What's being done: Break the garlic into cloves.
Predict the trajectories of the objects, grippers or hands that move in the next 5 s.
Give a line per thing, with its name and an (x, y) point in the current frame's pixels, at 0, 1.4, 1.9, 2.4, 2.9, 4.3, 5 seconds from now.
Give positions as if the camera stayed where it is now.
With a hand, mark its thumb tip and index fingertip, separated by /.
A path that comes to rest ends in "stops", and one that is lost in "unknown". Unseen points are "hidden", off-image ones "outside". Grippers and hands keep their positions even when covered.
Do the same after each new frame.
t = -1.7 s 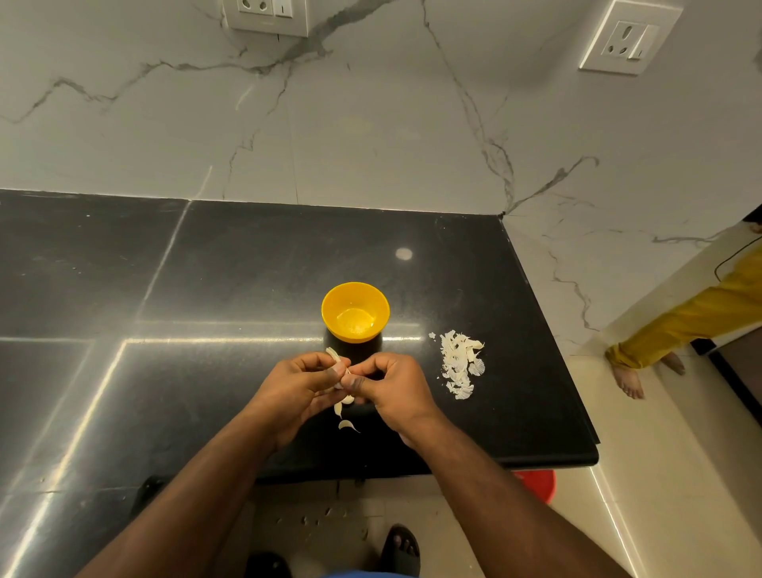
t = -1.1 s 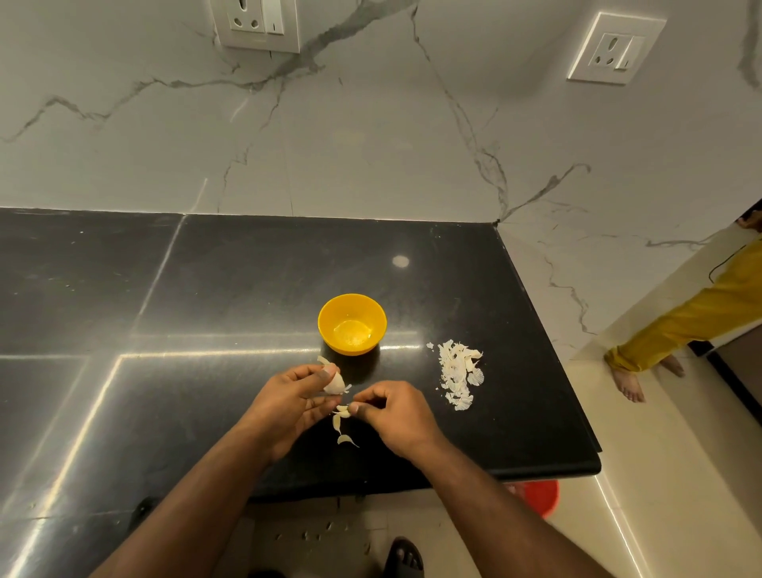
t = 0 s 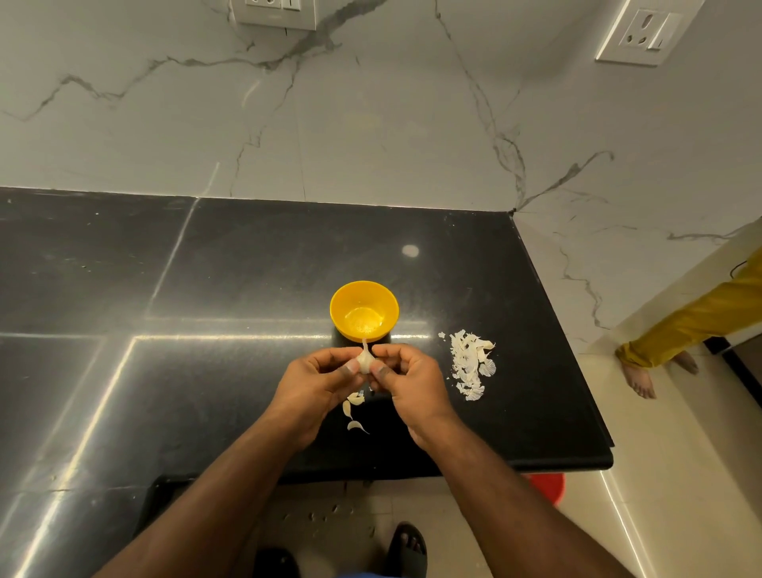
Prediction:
white garlic bulb: (366, 360) (372, 370) (379, 363) (439, 358) (494, 362) (435, 360) (464, 364)
left hand: (356, 366)/(363, 355) (370, 381)/(371, 368) (371, 370)/(372, 365) (400, 376)/(407, 377) (464, 364)/(466, 356) (394, 353)/(399, 361) (455, 363)/(463, 346)
right hand: (369, 363)/(368, 352) (371, 362)/(372, 369) (383, 357)/(379, 354) (441, 342)/(442, 343) (492, 371)/(495, 349) (427, 363)/(430, 344) (459, 369)/(461, 356)

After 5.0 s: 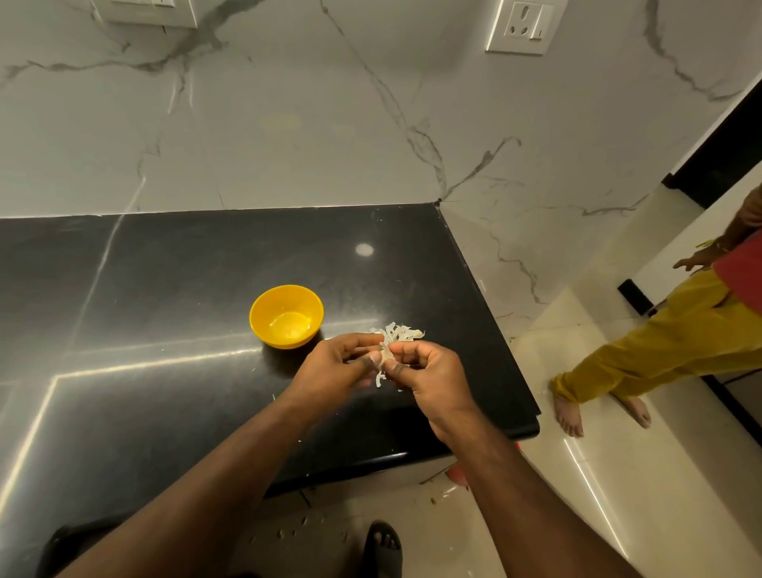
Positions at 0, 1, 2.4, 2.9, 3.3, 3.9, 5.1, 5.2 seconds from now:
white garlic bulb: (386, 356) (316, 351) (317, 352) (312, 356) (305, 357) (309, 352) (294, 354) (293, 354)
left hand: (378, 356)/(384, 339) (306, 351)/(312, 353) (309, 352)/(310, 357) (304, 351)/(305, 357) (296, 349)/(305, 355) (304, 344)/(306, 356) (288, 357)/(296, 361) (283, 355)/(292, 356)
right hand: (380, 362)/(382, 348) (315, 359)/(314, 343) (314, 360)/(312, 345) (310, 361)/(311, 348) (306, 360)/(304, 346) (308, 357)/(304, 347) (293, 362)/(292, 351) (291, 359)/(291, 350)

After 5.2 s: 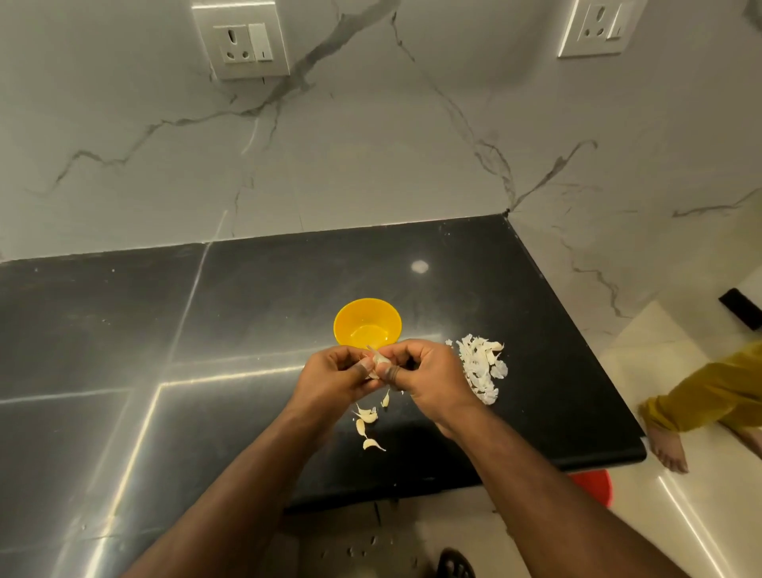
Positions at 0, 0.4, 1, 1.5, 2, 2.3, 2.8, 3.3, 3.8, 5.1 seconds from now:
white garlic bulb: (379, 361) (391, 383) (376, 378) (374, 359) (379, 356) (377, 357) (382, 373) (371, 376) (375, 376) (383, 385)
left hand: (369, 362)/(377, 364) (348, 395)/(356, 383) (353, 375)/(361, 370) (370, 359)/(369, 359) (371, 365)/(377, 360) (372, 368)/(376, 363) (346, 384)/(354, 377) (371, 376)/(370, 378) (368, 378)/(372, 384) (378, 380)/(381, 373)
right hand: (377, 366)/(376, 357) (385, 393)/(383, 374) (371, 383)/(368, 371) (371, 368)/(366, 352) (376, 369)/(371, 356) (375, 366)/(372, 357) (383, 378)/(380, 364) (369, 388)/(367, 374) (370, 388)/(369, 375) (387, 389)/(383, 383)

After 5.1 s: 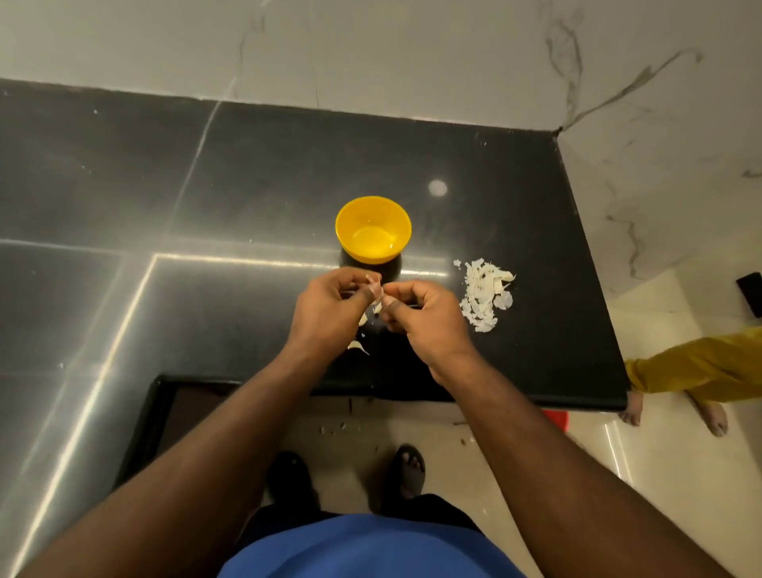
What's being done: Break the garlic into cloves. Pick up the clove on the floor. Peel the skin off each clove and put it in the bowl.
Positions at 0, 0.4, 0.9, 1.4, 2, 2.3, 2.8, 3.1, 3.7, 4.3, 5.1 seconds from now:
white garlic bulb: (379, 293) (376, 313) (339, 453) (378, 569) (386, 512) (384, 478) (371, 476) (367, 495) (389, 493) (346, 368) (338, 295)
small garlic clove: hidden hidden (395, 447) (395, 447) (395, 447) (395, 447) (387, 459) (377, 490) (413, 496) (365, 369) (358, 297)
left hand: (374, 287)/(379, 281) (375, 309)/(378, 299) (339, 456)/(342, 441) (380, 567)/(381, 560) (389, 513)/(388, 510) (385, 479)/(384, 476) (377, 479)/(377, 482) (375, 493)/(380, 494) (413, 492)/(419, 494) (362, 368)/(371, 381) (342, 299)/(350, 302)
right hand: (383, 298)/(379, 291) (390, 323)/(384, 306) (349, 467)/(343, 452) (384, 577)/(376, 560) (399, 523)/(389, 509) (401, 475)/(396, 461) (389, 464)/(388, 457) (380, 497)/(378, 493) (412, 499)/(408, 503) (373, 378)/(365, 377) (355, 300)/(351, 299)

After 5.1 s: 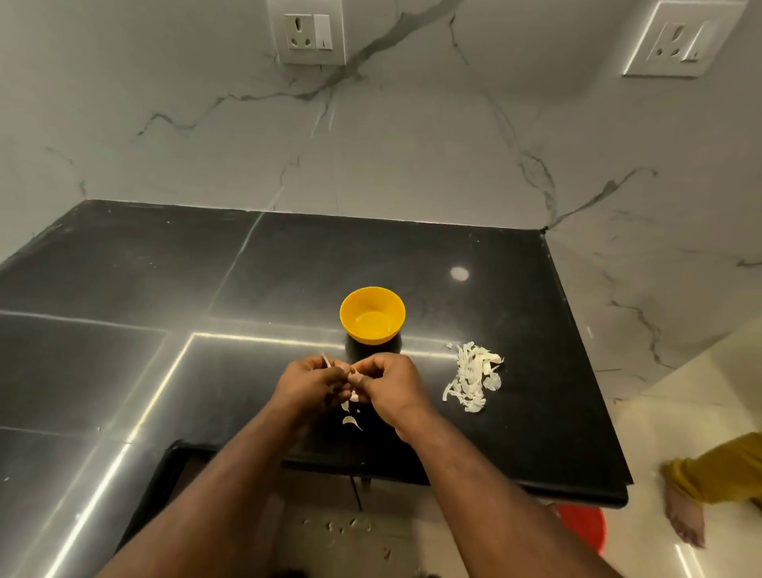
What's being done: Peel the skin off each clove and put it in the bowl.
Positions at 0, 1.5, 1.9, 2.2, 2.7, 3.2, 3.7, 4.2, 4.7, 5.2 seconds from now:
white garlic bulb: (337, 371) (328, 372) (362, 370) (401, 374) (420, 378) (399, 358) (340, 355) (331, 377) (329, 367) (360, 356)
left hand: (340, 374)/(347, 377) (335, 365)/(339, 367) (370, 348)/(380, 359) (401, 377)/(425, 365) (416, 373)/(424, 369) (390, 357)/(396, 351) (342, 354)/(346, 347) (343, 368)/(348, 369) (338, 369)/(341, 372) (360, 362)/(372, 346)
right hand: (351, 375)/(346, 374) (376, 372)/(368, 358) (375, 357)/(375, 343) (399, 373)/(405, 365) (434, 374)/(435, 354) (413, 359)/(413, 345) (386, 375)/(388, 363) (350, 376)/(350, 374) (391, 375)/(387, 374) (422, 355)/(416, 338)

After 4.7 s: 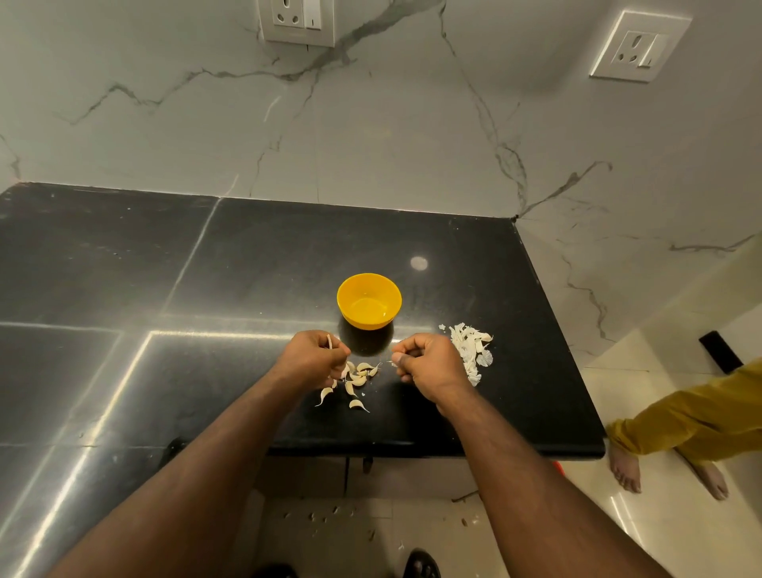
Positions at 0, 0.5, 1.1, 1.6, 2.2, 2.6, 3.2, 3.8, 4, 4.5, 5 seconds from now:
white garlic bulb: (333, 354) (367, 341) (373, 336) (372, 336) (352, 343) (360, 341) (354, 344) (331, 355) (331, 346) (349, 333) (349, 341)
left hand: (342, 355)/(346, 358) (368, 346)/(378, 330) (374, 339)/(378, 332) (371, 338)/(377, 336) (362, 334)/(366, 332) (365, 341)/(368, 343) (352, 348)/(358, 356) (335, 355)/(338, 360) (327, 348)/(336, 351) (352, 332)/(365, 330) (351, 332)/(358, 335)
right hand: (395, 358)/(392, 357) (425, 337)/(416, 321) (371, 341)/(372, 340) (369, 337)/(372, 341) (384, 338)/(377, 332) (369, 342)/(366, 337) (356, 346)/(356, 343) (369, 361)/(363, 351) (373, 363)/(361, 343) (345, 351)/(340, 345) (345, 352)/(344, 347)

